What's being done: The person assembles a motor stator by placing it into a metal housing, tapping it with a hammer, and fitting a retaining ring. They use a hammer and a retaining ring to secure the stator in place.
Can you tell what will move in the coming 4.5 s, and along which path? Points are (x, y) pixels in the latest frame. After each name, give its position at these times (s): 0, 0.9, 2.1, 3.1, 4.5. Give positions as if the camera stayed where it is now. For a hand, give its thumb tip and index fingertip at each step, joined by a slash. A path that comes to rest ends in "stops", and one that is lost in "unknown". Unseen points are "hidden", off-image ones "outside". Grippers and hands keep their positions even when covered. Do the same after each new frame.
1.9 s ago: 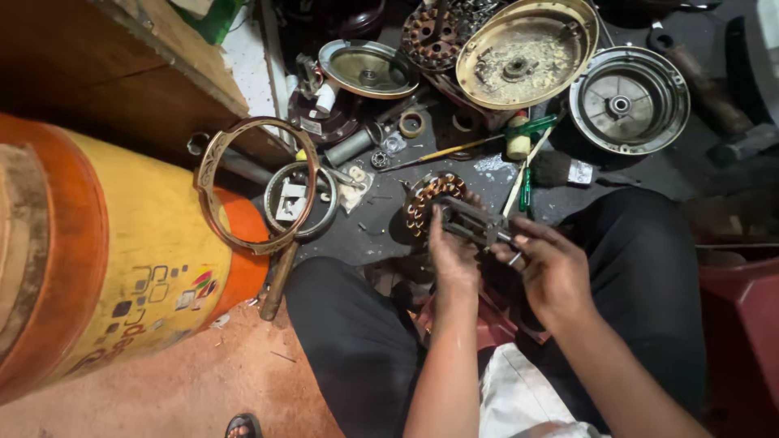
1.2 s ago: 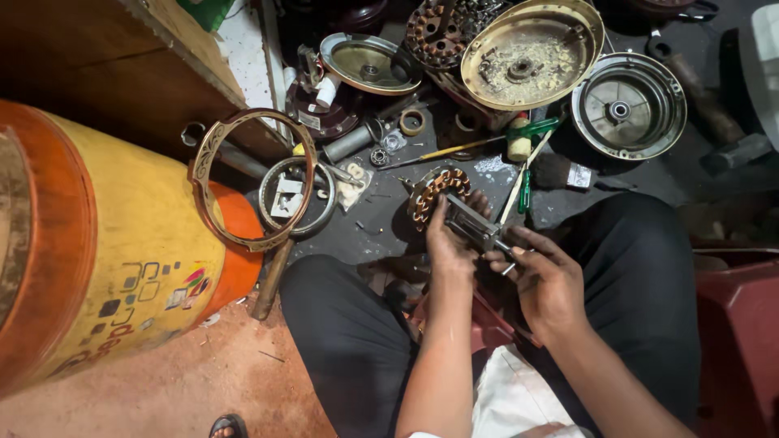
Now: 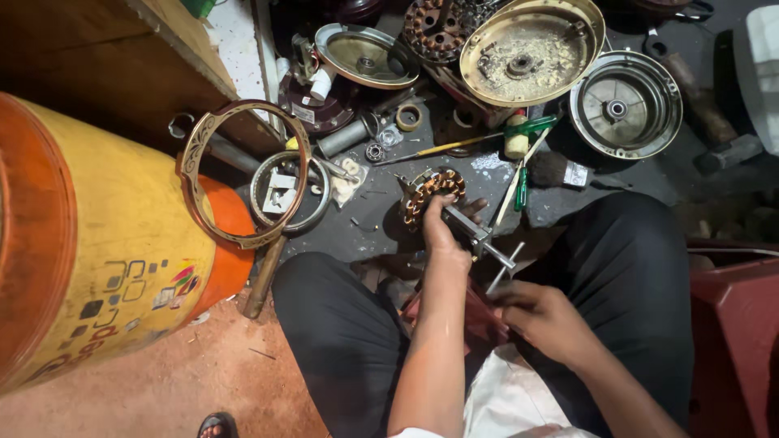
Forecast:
copper-wound motor stator: (431, 196) (426, 211) (406, 203) (368, 202) (285, 230)
metal bearing puller: (478, 236) (469, 250) (453, 244) (402, 241) (325, 271)
left hand: (450, 196)/(457, 196) (443, 209)/(455, 211) (427, 203)/(443, 204) (390, 203)/(403, 207) (305, 234)/(316, 235)
right hand: (502, 314)/(492, 299) (509, 326)/(498, 301) (482, 343)/(470, 298) (436, 309)/(408, 261) (319, 361)/(326, 347)

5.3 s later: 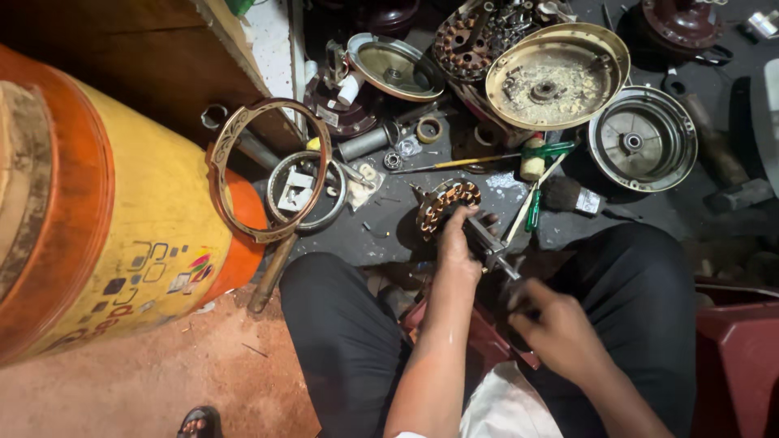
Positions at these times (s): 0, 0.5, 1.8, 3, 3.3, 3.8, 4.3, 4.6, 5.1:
copper-wound motor stator: (447, 204) (442, 201) (407, 219) (345, 248) (350, 265) (395, 261) (473, 258) (439, 248) (436, 246)
metal bearing puller: (489, 246) (488, 247) (446, 266) (373, 302) (380, 319) (436, 320) (521, 309) (498, 292) (489, 299)
small ball bearing: hidden hidden hidden hidden hidden hidden (484, 269) (454, 260) (453, 265)
left hand: (471, 207)/(479, 211) (467, 205)/(486, 209) (432, 223)/(449, 227) (365, 251)/(379, 254) (378, 276)/(391, 280) (433, 305)/(443, 272) (511, 258)/(527, 273) (483, 241)/(495, 257) (491, 257)/(495, 265)
right hand: (514, 320)/(518, 307) (499, 297)/(510, 262) (449, 343)/(457, 318) (389, 325)/(388, 325) (397, 342)/(398, 344) (474, 338)/(463, 340) (562, 332)/(562, 323) (535, 321)/(535, 316) (530, 308)/(511, 310)

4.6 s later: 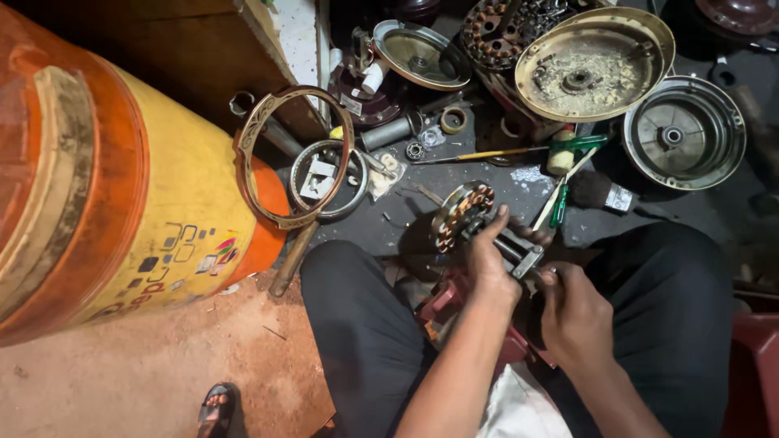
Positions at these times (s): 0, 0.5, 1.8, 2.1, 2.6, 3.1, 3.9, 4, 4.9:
copper-wound motor stator: (463, 214) (460, 210) (557, 192) (533, 186) (543, 188) (569, 179) (515, 175) stops
metal bearing puller: (516, 251) (509, 258) (565, 257) (555, 249) (564, 248) (579, 244) (539, 226) (536, 227) (674, 258)
small ball bearing: (476, 225) (475, 227) (573, 213) (550, 205) (557, 206) (582, 198) hidden hidden outside
left hand: (503, 208)/(514, 222) (511, 220)/(514, 228) (623, 206)/(628, 214) (594, 200)/(597, 206) (600, 200)/(603, 207) (622, 189)/(630, 199) (520, 179)/(567, 192) (516, 181)/(560, 194) outside
right hand: (548, 273)/(548, 268) (545, 270)/(527, 272) (630, 285)/(613, 275) (619, 290)/(626, 268) (636, 284)/(661, 253) (670, 280)/(690, 249) (596, 264)/(621, 229) (587, 258)/(608, 228) outside

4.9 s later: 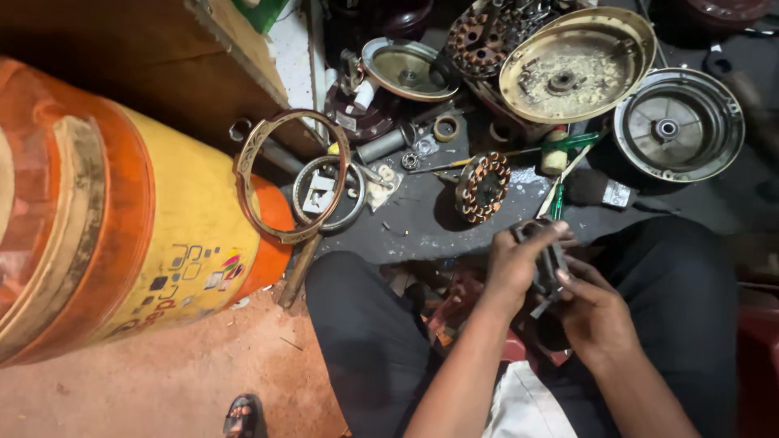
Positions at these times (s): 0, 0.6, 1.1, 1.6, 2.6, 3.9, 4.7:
metal bearing puller: (544, 262) outside outside (696, 208) stops
black paintbrush: (609, 192) (609, 192) (609, 192) (609, 192) (531, 234) (484, 262) (502, 312)
small ball bearing: (528, 231) (603, 214) hidden hidden hidden hidden hidden
left hand: (558, 226)/(558, 228) (636, 220)/(600, 208) (761, 165)/(697, 129) (532, 287)/(607, 227) (457, 239)/(508, 260) (430, 256)/(477, 248) (489, 283)/(491, 247)
right hand: (567, 276)/(562, 262) outside outside (725, 194)/(746, 177) (539, 248)/(542, 221) (488, 286)/(497, 254) (515, 282)/(502, 276)

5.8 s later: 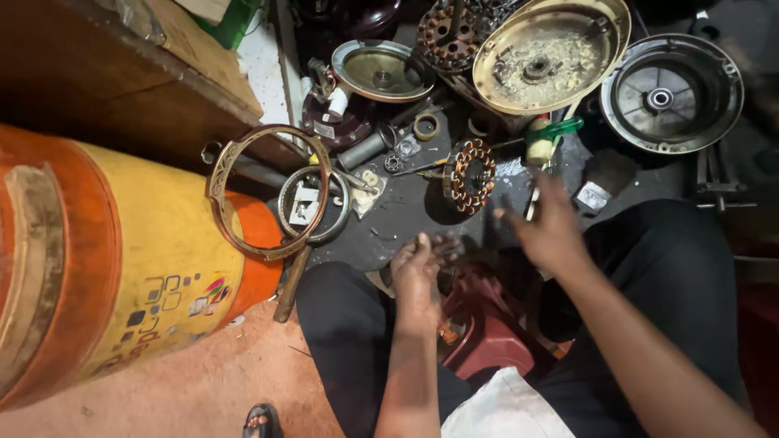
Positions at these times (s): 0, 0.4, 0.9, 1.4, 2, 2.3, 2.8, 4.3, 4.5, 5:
copper-wound motor stator: (469, 176) (458, 167) (458, 158) (457, 177) (502, 210) (503, 185) (510, 187) (478, 222) stops
shallow silver motor housing cover: (382, 71) (382, 71) (382, 71) (382, 71) (382, 71) (382, 71) (379, 40) (463, 225) (465, 227) (470, 226)
left hand: (425, 231)/(436, 236) (414, 218)/(415, 211) (447, 163)/(428, 154) (447, 170)/(429, 158) (432, 131)/(410, 111) (377, 35)/(377, 53) (379, 63)/(378, 60) (471, 251)/(463, 251) (479, 247)/(464, 253) (478, 253)/(467, 252)
right hand: (502, 209)/(537, 161) (465, 173)/(467, 159) (520, 150)/(520, 140) (525, 143)/(513, 155) (513, 173)/(491, 172) (509, 143)/(498, 139) (524, 151)/(506, 145) (482, 198)/(472, 191) (483, 198)/(479, 191) (488, 197)/(487, 195)

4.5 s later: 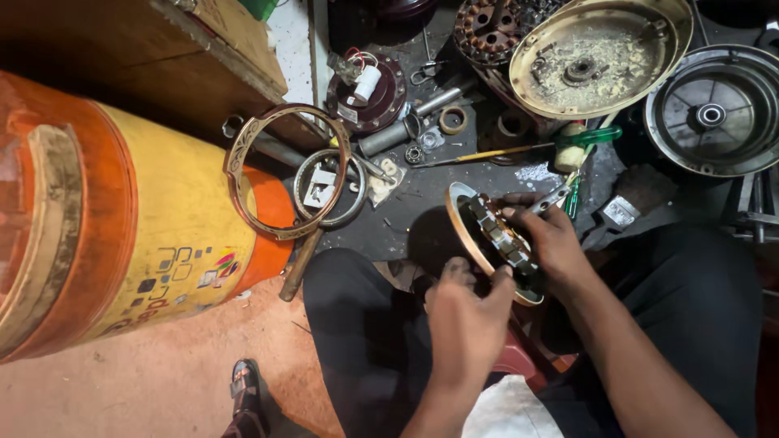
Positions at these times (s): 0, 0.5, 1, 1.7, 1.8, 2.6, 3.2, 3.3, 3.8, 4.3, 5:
copper-wound motor stator: (502, 235) (504, 234) (484, 217) (477, 225) (474, 225) (461, 226) (463, 227) (464, 225) (472, 224) (449, 270) (482, 251)
shallow silver motor housing cover: (491, 246) (495, 246) (488, 219) (481, 227) (481, 227) (472, 226) (467, 227) (467, 227) (473, 226) (450, 271) (485, 252)
left hand: (505, 270)/(486, 273) (502, 275)/(490, 272) (471, 259)/(470, 250) (462, 270)/(465, 259) (461, 270)/(463, 260) (450, 267)/(451, 258) (422, 253)/(431, 246) (423, 250)/(430, 242) (394, 249)/(427, 232) (372, 255)/(418, 231) (381, 249)/(442, 234)
right hand: (511, 212)/(507, 204) (517, 211)/(516, 209) (488, 212)/(492, 194) (486, 230)/(487, 206) (484, 233)/(482, 216) (460, 235)/(465, 207) (507, 198)/(511, 193) (511, 198)/(512, 196) (531, 199)/(531, 195) (493, 219)/(486, 217) (530, 202)/(527, 197)

